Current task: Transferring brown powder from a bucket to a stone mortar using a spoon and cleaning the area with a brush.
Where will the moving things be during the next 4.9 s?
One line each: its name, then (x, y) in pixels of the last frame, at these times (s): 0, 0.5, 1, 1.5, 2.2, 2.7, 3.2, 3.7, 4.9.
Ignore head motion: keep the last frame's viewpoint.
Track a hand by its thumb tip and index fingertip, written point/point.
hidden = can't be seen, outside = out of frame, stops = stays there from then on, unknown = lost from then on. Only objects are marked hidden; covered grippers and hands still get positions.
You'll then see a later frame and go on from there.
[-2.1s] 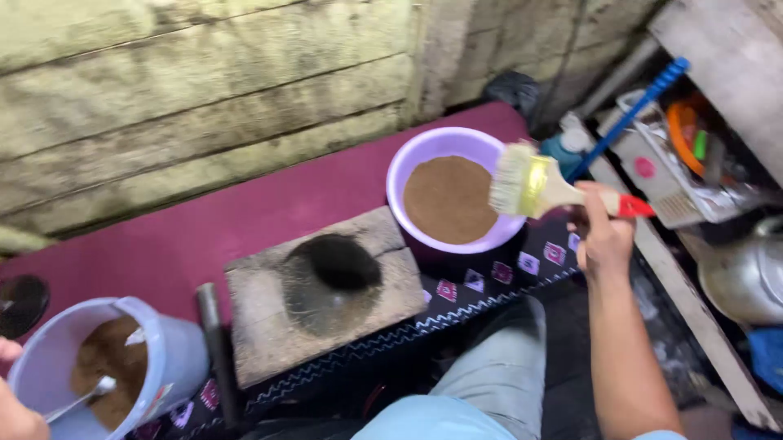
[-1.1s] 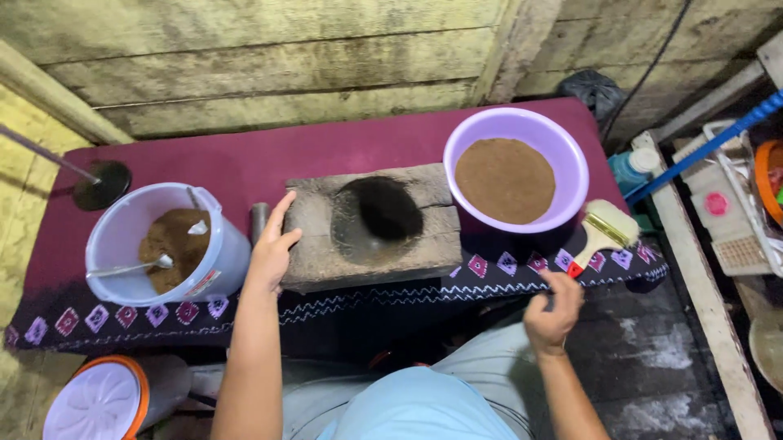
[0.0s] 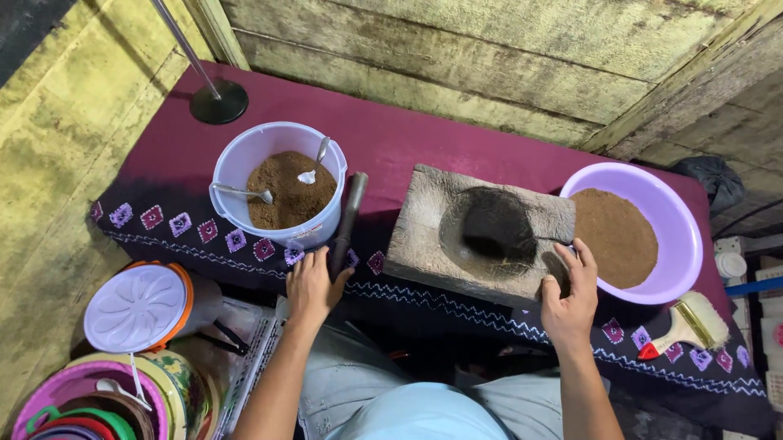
dark cylindrical pestle: (347, 224) (348, 216) (383, 217) (391, 219) (379, 230) stops
pale blue plastic bucket: (280, 183) (280, 183) (280, 183) (280, 183) (280, 183) (279, 182) (321, 202) stops
metal spoon: (316, 161) (316, 161) (316, 161) (316, 161) (316, 161) (316, 161) (351, 178) (342, 186) (319, 213)
metal spoon: (243, 192) (243, 192) (243, 192) (243, 192) (243, 192) (243, 192) (243, 192) (286, 223) (290, 198)
left hand: (350, 270)/(327, 251) (346, 250)/(341, 249) (374, 256)/(367, 245) (381, 214)/(396, 201) (322, 252)/(338, 240) (212, 206)/(208, 194) (270, 227)/(250, 208) (265, 219)/(259, 222) (269, 200)/(275, 191)
right hand: (551, 279)/(558, 248) (550, 277)/(554, 251) (551, 280)/(568, 249) (569, 239)/(581, 201) (555, 226)/(554, 204) (339, 159)/(339, 132) (378, 184)/(372, 159) (349, 176)/(342, 156) (323, 197)/(321, 201)

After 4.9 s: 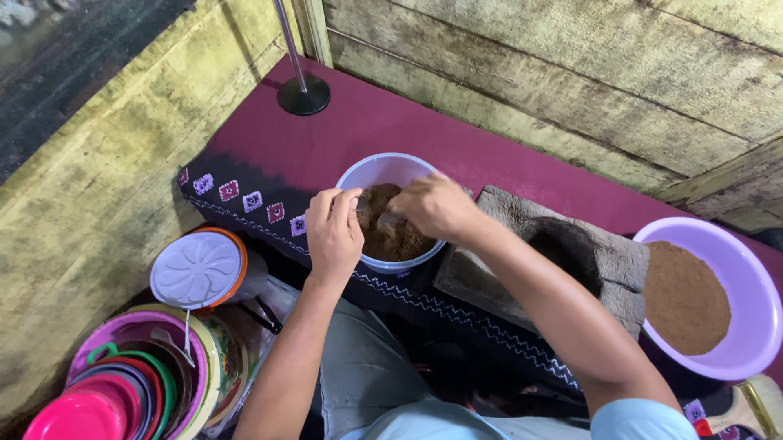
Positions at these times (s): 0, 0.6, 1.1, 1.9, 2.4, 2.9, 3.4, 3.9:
metal spoon: (391, 219) (403, 211) (415, 200) (436, 180) (425, 210) (428, 183) (434, 176) (619, 219)
left hand: (353, 200)/(359, 192) (361, 202)/(363, 200) (354, 206)/(349, 180) (356, 206)/(358, 189) (356, 205)/(360, 192) (352, 194)/(363, 175) (361, 194)/(403, 175) (507, 200)/(538, 193)
right hand: (398, 205)/(394, 208) (409, 209)/(413, 208) (413, 208)/(413, 207) (430, 183)/(431, 187) (426, 192)/(428, 194) (431, 152)/(435, 166) (443, 130)/(445, 151) (657, 185)/(641, 205)

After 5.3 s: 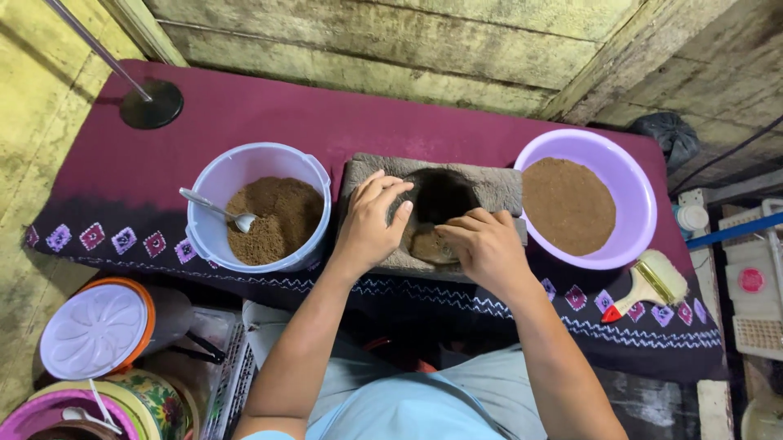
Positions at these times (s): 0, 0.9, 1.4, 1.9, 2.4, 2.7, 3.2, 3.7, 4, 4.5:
metal spoon: hidden (443, 231) (452, 250) (437, 246) (435, 214) (454, 218) (443, 216) (438, 212) (431, 218) (416, 189)
left hand: (410, 204)/(413, 186) (409, 202)/(414, 189) (408, 207)/(413, 194) (410, 204)/(415, 193) (407, 202)/(411, 196) (408, 201)/(412, 196) (406, 201)/(411, 196) (379, 201)/(384, 186) (385, 206)/(387, 194) (235, 207)/(250, 187)
right hand: (454, 234)/(441, 226) (454, 235)/(447, 226) (460, 235)/(452, 221) (439, 247)/(434, 248) (451, 223)/(443, 218) (465, 228)/(461, 222) (457, 225)/(452, 217) (454, 216)/(447, 211) (446, 222)/(434, 214) (454, 177)/(435, 172)

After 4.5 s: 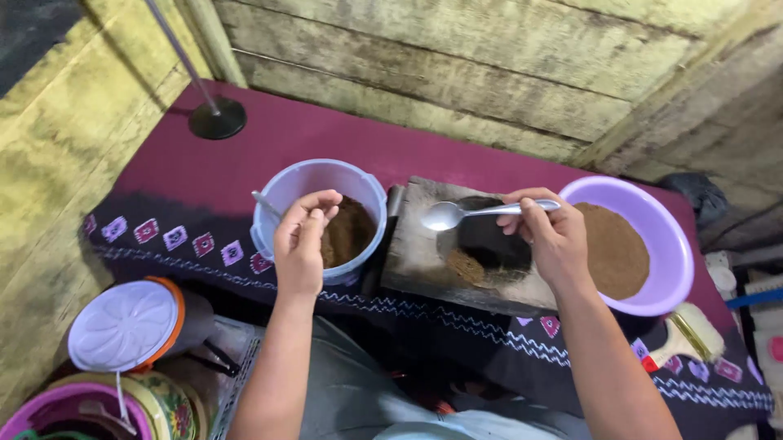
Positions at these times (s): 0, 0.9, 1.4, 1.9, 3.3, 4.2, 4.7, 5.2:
metal spoon: (483, 211) (388, 215) (342, 217) (343, 178) (496, 259) (494, 253) (492, 249) (497, 241)
left hand: (318, 210)/(333, 194) (279, 209)/(295, 200) (279, 210)/(293, 199) (260, 198)/(290, 175) (464, 227)/(463, 211) (461, 223)/(464, 214) (460, 226)/(464, 219) (460, 228)/(465, 222)
right hand: (522, 203)/(504, 197) (340, 226)/(343, 221) (346, 203)/(346, 205) (353, 153)/(348, 165) (513, 264)/(500, 254) (515, 247)/(508, 236) (505, 251)/(494, 243) (508, 247)/(504, 241)

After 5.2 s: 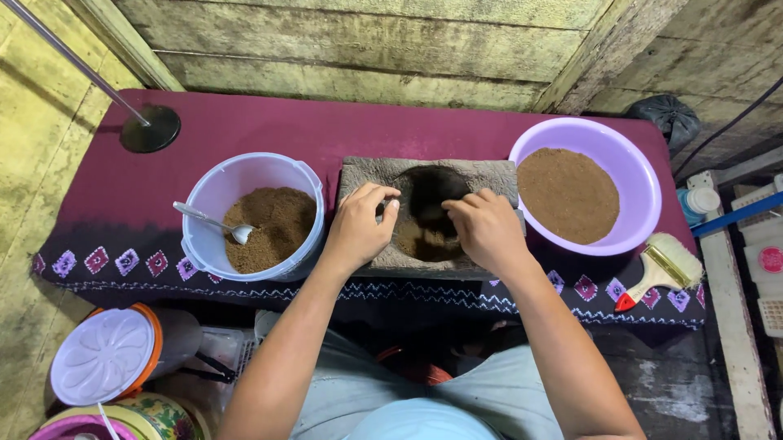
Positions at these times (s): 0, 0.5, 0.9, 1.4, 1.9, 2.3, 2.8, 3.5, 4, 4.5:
metal spoon: (440, 210) (437, 216) (436, 225) (438, 207) (438, 214) (426, 219) (439, 223) (438, 194) (435, 213) (440, 199)
right hand: (452, 215)/(448, 209) (449, 217)/(439, 216) (445, 232)/(434, 230) (446, 212)/(442, 209) (448, 211)/(445, 209) (441, 229)/(426, 224) (449, 213)/(441, 209) (447, 213)/(438, 202) (448, 217)/(438, 208) (455, 210)/(444, 199)

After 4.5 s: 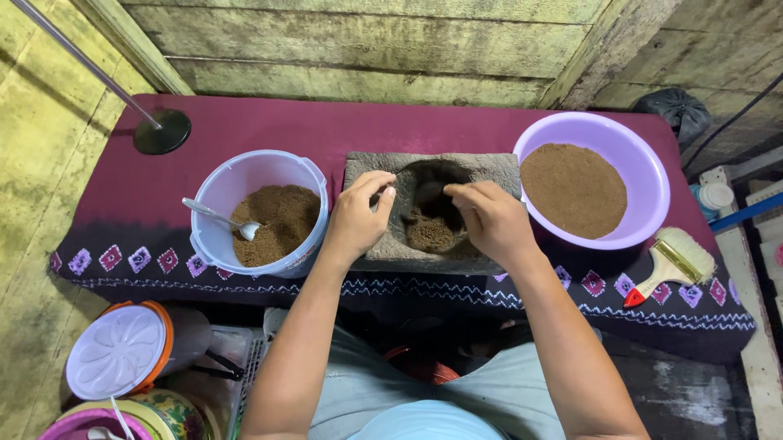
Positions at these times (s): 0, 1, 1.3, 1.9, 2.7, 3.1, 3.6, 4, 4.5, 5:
metal spoon: (440, 191) (311, 189) hidden hidden (252, 190) (240, 181) (297, 170) (443, 175) (434, 196) (415, 205)
left hand: (391, 189)/(397, 180) (208, 205)/(221, 191) (206, 211)/(217, 201) (204, 213)/(217, 204) (179, 206)/(193, 185) (196, 223)/(223, 184) (240, 204)/(281, 168) (358, 165)/(374, 148) (385, 192)/(386, 158) (388, 190)/(386, 157)
right hand: (456, 201)/(444, 191) (334, 171)/(322, 170) (280, 203)/(283, 201) (290, 217)/(294, 217) (257, 168)/(256, 178) (243, 156)/(241, 169) (309, 144)/(300, 158) (465, 157)/(452, 161) (447, 204)/(442, 197) (430, 202)/(427, 202)

